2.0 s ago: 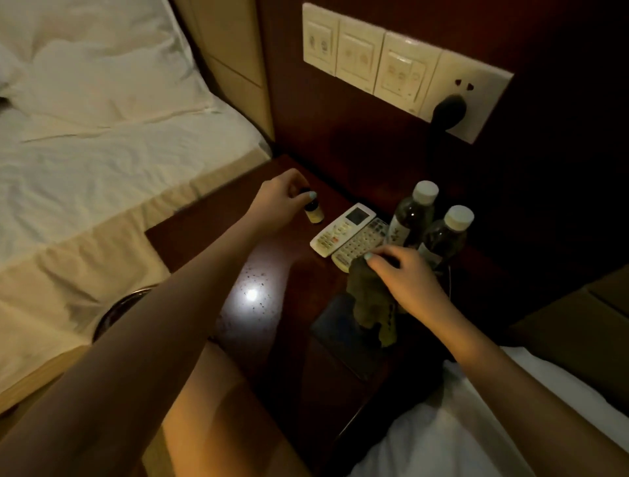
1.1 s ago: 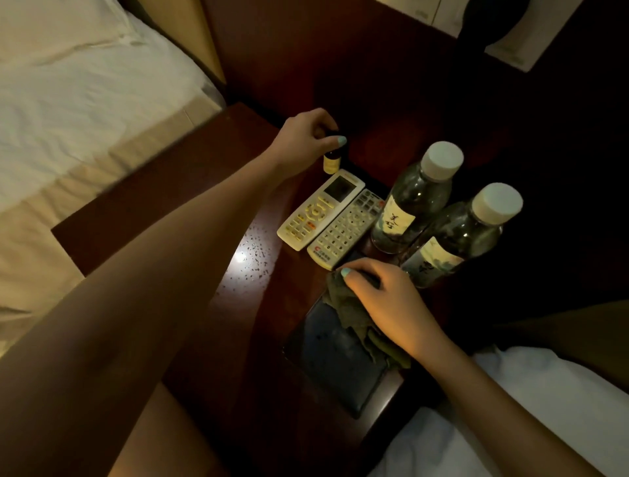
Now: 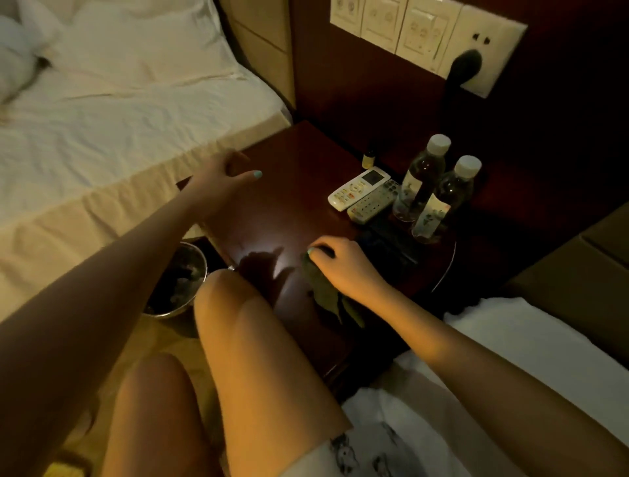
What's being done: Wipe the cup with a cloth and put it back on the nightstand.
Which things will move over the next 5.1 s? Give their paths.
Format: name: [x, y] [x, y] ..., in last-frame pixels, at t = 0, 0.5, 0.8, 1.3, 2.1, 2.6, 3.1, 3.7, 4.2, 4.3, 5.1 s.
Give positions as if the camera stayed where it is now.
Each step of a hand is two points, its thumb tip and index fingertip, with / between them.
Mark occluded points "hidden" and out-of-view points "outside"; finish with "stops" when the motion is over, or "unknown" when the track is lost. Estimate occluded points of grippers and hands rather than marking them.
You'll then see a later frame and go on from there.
dark green cloth: [327, 293] [147, 285] [54, 326] [55, 374] [103, 383] [96, 359] [40, 313] outside outside outside outside
pale pink ribbed mug: hidden hidden [49, 432] [49, 432] [62, 423] [60, 394] [9, 346] outside outside outside outside
left hand: [259, 172]/[248, 161] [17, 257]/[12, 251] outside outside [85, 412]/[37, 429] [77, 390]/[49, 396] [22, 348]/outside outside outside outside outside
right hand: [311, 249]/[308, 257] [102, 238]/[106, 245] outside/[9, 307] [14, 356]/[23, 360] [82, 374]/[86, 380] [69, 350]/[80, 343] [24, 298]/[23, 296] outside outside outside outside

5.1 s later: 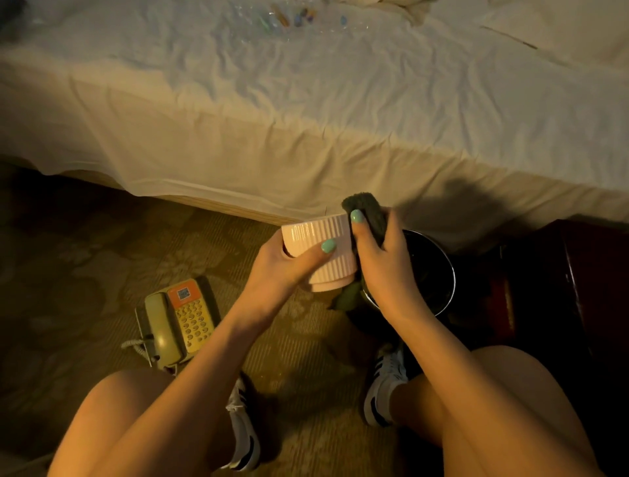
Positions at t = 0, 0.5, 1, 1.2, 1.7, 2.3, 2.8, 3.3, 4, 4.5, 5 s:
dark green cloth: [366, 218] [364, 251] [357, 242] [349, 241] [356, 242] [356, 237] [338, 245] [322, 222] [334, 250] [337, 251] [318, 243]
pale pink ribbed mug: [321, 252] [307, 238] [302, 236] [306, 239] [320, 241] [300, 236] [309, 236] [300, 240] [308, 244] [314, 250] [301, 235]
left hand: [333, 247]/[325, 238] [307, 229]/[312, 238] [301, 225]/[307, 239] [307, 228]/[311, 243] [316, 230]/[319, 234] [303, 226]/[297, 221] [299, 218]/[316, 230] [334, 250]/[320, 225] [279, 205]/[309, 230] [288, 213]/[326, 234] [289, 217]/[320, 211]
right hand: [354, 214]/[357, 210] [380, 204]/[352, 214] [375, 209]/[350, 207] [352, 224]/[347, 207] [354, 219]/[351, 232] [367, 214]/[354, 214] [343, 206]/[335, 189] [321, 225]/[341, 194] [339, 220]/[333, 210] [348, 207]/[337, 227] [318, 225]/[328, 196]

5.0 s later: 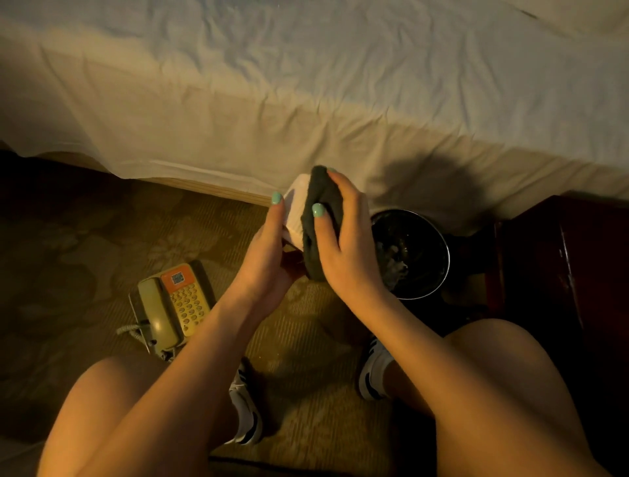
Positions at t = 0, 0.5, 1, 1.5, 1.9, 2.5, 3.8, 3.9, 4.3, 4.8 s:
dark green cloth: [316, 221] [372, 206] [335, 207] [306, 233] [308, 259] [322, 263] [328, 237] [334, 234] [333, 251] [344, 273]
pale pink ribbed mug: [299, 213] [299, 219] [291, 214] [280, 215] [295, 228] [295, 227] [303, 229] [305, 223] [300, 226] [317, 238]
left hand: [286, 196]/[317, 189] [277, 192]/[300, 200] [263, 180]/[297, 196] [263, 174]/[310, 205] [274, 186]/[313, 213] [272, 182]/[306, 205] [270, 188]/[307, 203] [278, 186]/[302, 197] [282, 189]/[322, 211] [313, 217]/[314, 207]
right hand: [317, 203]/[326, 173] [388, 155]/[385, 163] [334, 197]/[353, 171] [319, 222]/[310, 202] [279, 264]/[284, 225] [301, 229]/[282, 227] [291, 238]/[285, 225] [300, 235]/[292, 217] [294, 260]/[296, 217] [312, 240]/[307, 228]

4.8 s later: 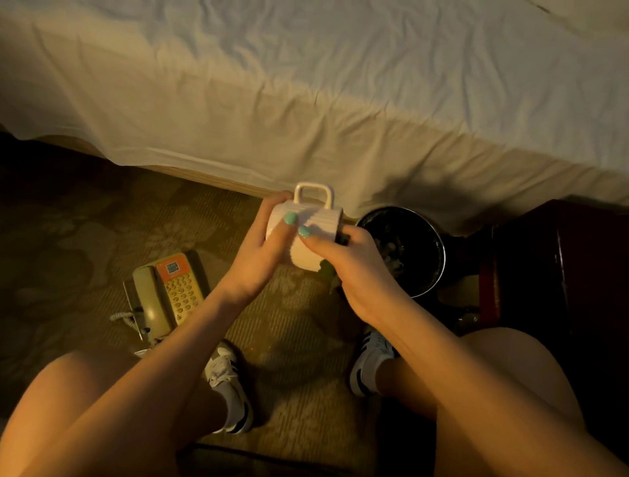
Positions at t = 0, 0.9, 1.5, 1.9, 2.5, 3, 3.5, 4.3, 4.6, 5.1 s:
dark green cloth: [330, 271] [345, 272] [342, 263] [337, 257] [330, 281] [324, 260] [299, 261] [328, 231] [298, 239] [315, 259]
pale pink ribbed mug: [305, 234] [316, 240] [311, 231] [301, 232] [296, 243] [299, 239] [288, 238] [286, 231] [289, 237] [292, 241]
left hand: [300, 213]/[304, 203] [303, 217]/[314, 198] [302, 223]/[304, 194] [310, 242]/[294, 193] [277, 211]/[304, 213] [272, 200]/[296, 201] [291, 218]/[297, 212] [273, 196]/[287, 209] [278, 194]/[295, 216] [278, 199]/[303, 216]
right hand: [299, 236]/[295, 224] [319, 229]/[308, 228] [321, 225]/[309, 220] [321, 212]/[299, 214] [317, 278]/[295, 256] [336, 225]/[325, 216] [295, 243]/[279, 222] [342, 214]/[343, 189] [301, 229]/[292, 212] [309, 240]/[286, 235]

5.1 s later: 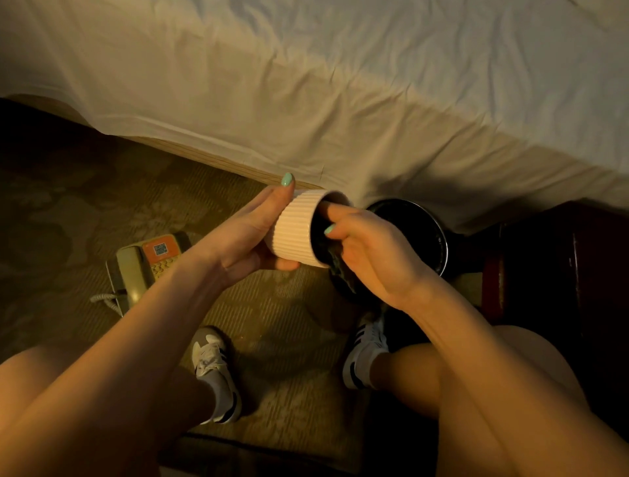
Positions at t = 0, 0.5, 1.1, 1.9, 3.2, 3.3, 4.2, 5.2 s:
dark green cloth: [329, 250] [309, 247] [404, 188] [334, 228] [428, 237] [444, 231] [355, 252] [347, 280]
pale pink ribbed mug: [303, 228] [286, 227] [284, 228] [294, 240] [374, 221] [388, 228] [330, 235] [340, 254]
left hand: [292, 181]/[314, 202] [271, 183]/[299, 208] [261, 185]/[307, 219] [281, 190]/[329, 222] [366, 203]/[367, 207] [378, 212]/[378, 210] [323, 188]/[350, 231] [344, 216]/[355, 240]
right hand: [326, 229]/[297, 221] [298, 228]/[286, 209] [431, 177]/[435, 149] [310, 230]/[324, 186] [444, 203]/[418, 184] [460, 195]/[430, 190] [369, 269]/[361, 235] [315, 307]/[338, 246]

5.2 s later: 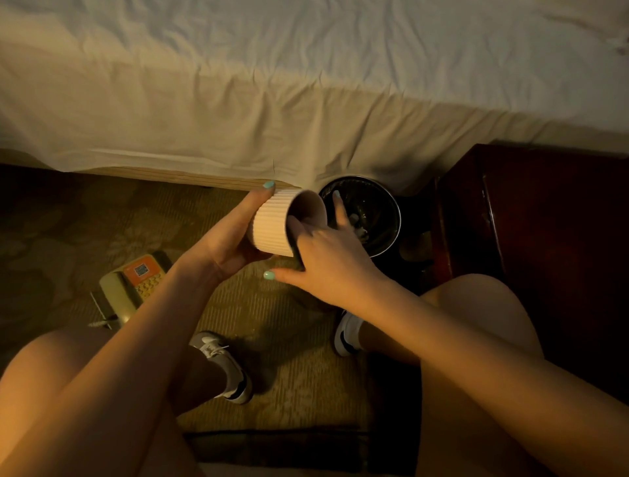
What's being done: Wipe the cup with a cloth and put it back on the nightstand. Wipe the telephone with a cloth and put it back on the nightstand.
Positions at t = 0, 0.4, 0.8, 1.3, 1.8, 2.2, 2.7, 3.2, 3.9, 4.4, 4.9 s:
dark green cloth: [294, 242] [305, 259] [352, 210] [331, 243] [328, 212] [413, 219] outside outside outside outside outside
pale pink ribbed mug: [284, 222] [279, 222] [292, 211] [305, 212] [295, 186] [394, 200] outside outside outside outside outside
left hand: [275, 188]/[298, 210] [268, 189]/[292, 212] [269, 182]/[303, 203] [292, 183]/[317, 196] [280, 170]/[292, 176] [401, 198]/[374, 173] outside outside outside outside outside
right hand: [269, 268]/[282, 217] [287, 210]/[277, 209] [360, 176]/[352, 176] [319, 193]/[318, 184] [342, 184]/[319, 193] [434, 169]/[401, 180] outside outside outside outside outside

